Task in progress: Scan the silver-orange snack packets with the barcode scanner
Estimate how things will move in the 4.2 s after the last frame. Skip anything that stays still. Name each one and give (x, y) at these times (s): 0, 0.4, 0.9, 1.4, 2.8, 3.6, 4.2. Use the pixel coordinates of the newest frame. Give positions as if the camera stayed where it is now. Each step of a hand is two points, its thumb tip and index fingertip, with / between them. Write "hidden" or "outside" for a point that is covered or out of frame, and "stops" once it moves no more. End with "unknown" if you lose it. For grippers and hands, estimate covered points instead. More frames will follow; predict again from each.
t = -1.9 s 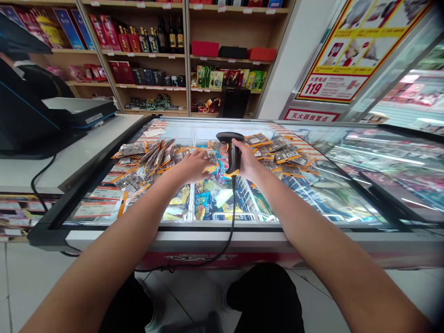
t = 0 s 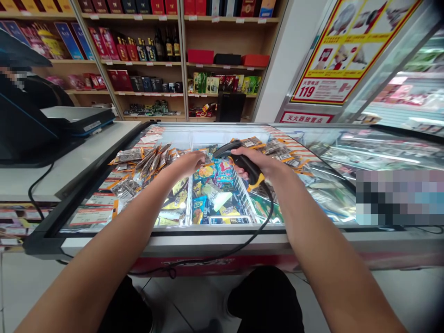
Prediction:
black and yellow barcode scanner: (241, 159) (240, 159) (264, 137) (252, 147) (250, 144) (259, 142) (242, 161)
silver-orange snack packet: hidden hidden (235, 152) (214, 145) (203, 158) (196, 157) (196, 157)
left hand: (200, 164)/(204, 165) (198, 164)/(202, 165) (220, 169)/(226, 157) (213, 146)/(215, 149) (210, 156)/(198, 143) (241, 181)/(238, 166) (222, 179)/(216, 166)
right hand: (229, 151)/(234, 159) (228, 150)/(232, 159) (262, 118)/(257, 134) (246, 133)/(245, 144) (244, 130)/(243, 143) (254, 126)/(253, 138) (228, 153)/(233, 160)

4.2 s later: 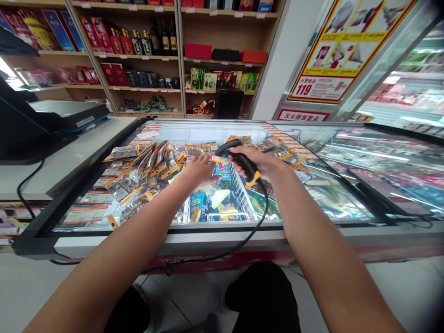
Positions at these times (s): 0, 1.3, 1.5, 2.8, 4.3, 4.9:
black and yellow barcode scanner: (241, 157) (247, 151) (245, 154) (263, 138) (242, 157) (262, 138)
silver-orange snack packet: hidden (225, 160) (222, 164) (204, 167) (204, 167) hidden
silver-orange snack packet: hidden hidden hidden (238, 149) (224, 165) (201, 160)
left hand: (221, 176)/(215, 163) (236, 183)/(231, 175) (239, 189)/(236, 171) (242, 164)/(243, 151) (234, 181)/(236, 169) (227, 177)/(214, 169)
right hand: (227, 149)/(232, 157) (238, 141)/(239, 150) (235, 145)/(235, 155) (262, 127)/(257, 134) (233, 148)/(234, 157) (260, 126)/(257, 134)

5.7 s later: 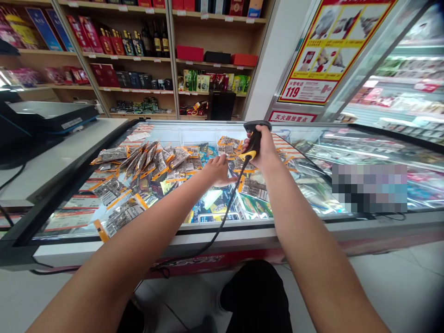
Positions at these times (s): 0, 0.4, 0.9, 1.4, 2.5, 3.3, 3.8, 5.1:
black and yellow barcode scanner: (255, 138) (235, 153) (239, 150) hidden (262, 135) (232, 157) (244, 144) (237, 156)
silver-orange snack packet: (228, 159) (216, 162) (215, 160) (196, 158) hidden hidden hidden hidden
silver-orange snack packet: hidden hidden hidden hidden (240, 168) (202, 156) (192, 152) hidden
left hand: (241, 179)/(228, 159) (238, 200)/(219, 177) (236, 183)/(224, 171) (228, 177)/(213, 170) (239, 184)/(250, 174) (220, 178)/(217, 163) (219, 177)/(204, 162) (219, 178)/(218, 164)
right hand: (256, 122)/(252, 133) (227, 144)/(228, 152) (231, 140)/(230, 149) unknown

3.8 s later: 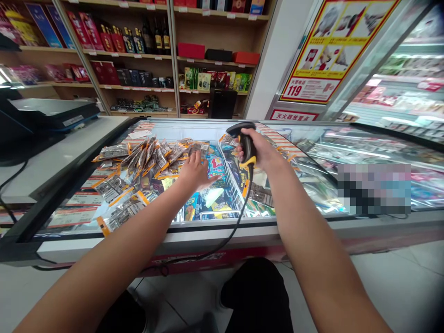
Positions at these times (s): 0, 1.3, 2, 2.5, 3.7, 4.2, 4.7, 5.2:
black and yellow barcode scanner: (246, 142) (239, 154) (245, 145) (260, 133) (242, 155) (242, 153) (262, 134) (270, 134)
silver-orange snack packet: hidden (205, 152) (192, 152) (188, 152) hidden hidden hidden hidden
silver-orange snack packet: hidden hidden hidden hidden (219, 162) (218, 161) (194, 153) hidden
left hand: (221, 175)/(206, 160) (221, 176)/(220, 162) (221, 176)/(213, 159) (227, 182)/(226, 170) (238, 197)/(226, 178) (237, 196)/(234, 172) (225, 176)/(207, 167) (247, 148)/(242, 140)
right hand: (240, 128)/(241, 137) (229, 145)/(233, 155) (239, 134)/(238, 143) (259, 118)/(255, 130) (231, 145)/(234, 158) (232, 144)/(234, 156) (263, 118)/(259, 128) (275, 122)/(269, 130)

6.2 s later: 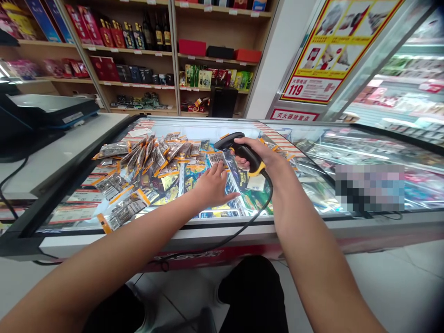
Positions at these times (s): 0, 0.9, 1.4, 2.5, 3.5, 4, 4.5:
black and yellow barcode scanner: (242, 150) (274, 132) hidden (246, 159) (247, 157) (251, 157) (256, 143)
silver-orange snack packet: (216, 158) (200, 157) (200, 157) hidden hidden hidden hidden
silver-orange snack packet: hidden hidden (233, 156) (211, 161) (214, 160) (214, 159) (197, 151)
left hand: (240, 195)/(225, 173) (241, 176)/(231, 161) (244, 174)/(236, 161) (216, 164)/(216, 156) (217, 163)/(218, 159) (218, 163)/(218, 157) (217, 162)/(210, 155)
right hand: (232, 140)/(234, 149) (276, 113)/(269, 127) unknown

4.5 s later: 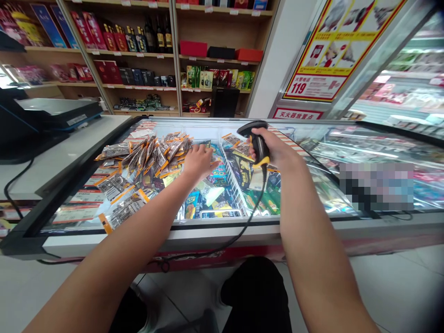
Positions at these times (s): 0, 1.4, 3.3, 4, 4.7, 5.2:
black and yellow barcode scanner: (258, 142) (246, 150) (246, 148) (241, 151) (259, 137) (245, 154)
silver-orange snack packet: hidden (222, 153) (215, 146) (206, 148) (202, 150) (202, 150)
silver-orange snack packet: hidden hidden hidden hidden (226, 155) (215, 153)
left hand: (219, 161)/(211, 154) (234, 171)/(224, 156) (220, 160)/(220, 152) (211, 162)/(212, 157) (235, 170)/(231, 158) (226, 168)/(220, 154)
right hand: (251, 131)/(251, 139) (238, 140)/(237, 148) (238, 138)/(239, 146) (234, 140)/(234, 149) (256, 126)/(253, 133) (234, 145)/(237, 153)

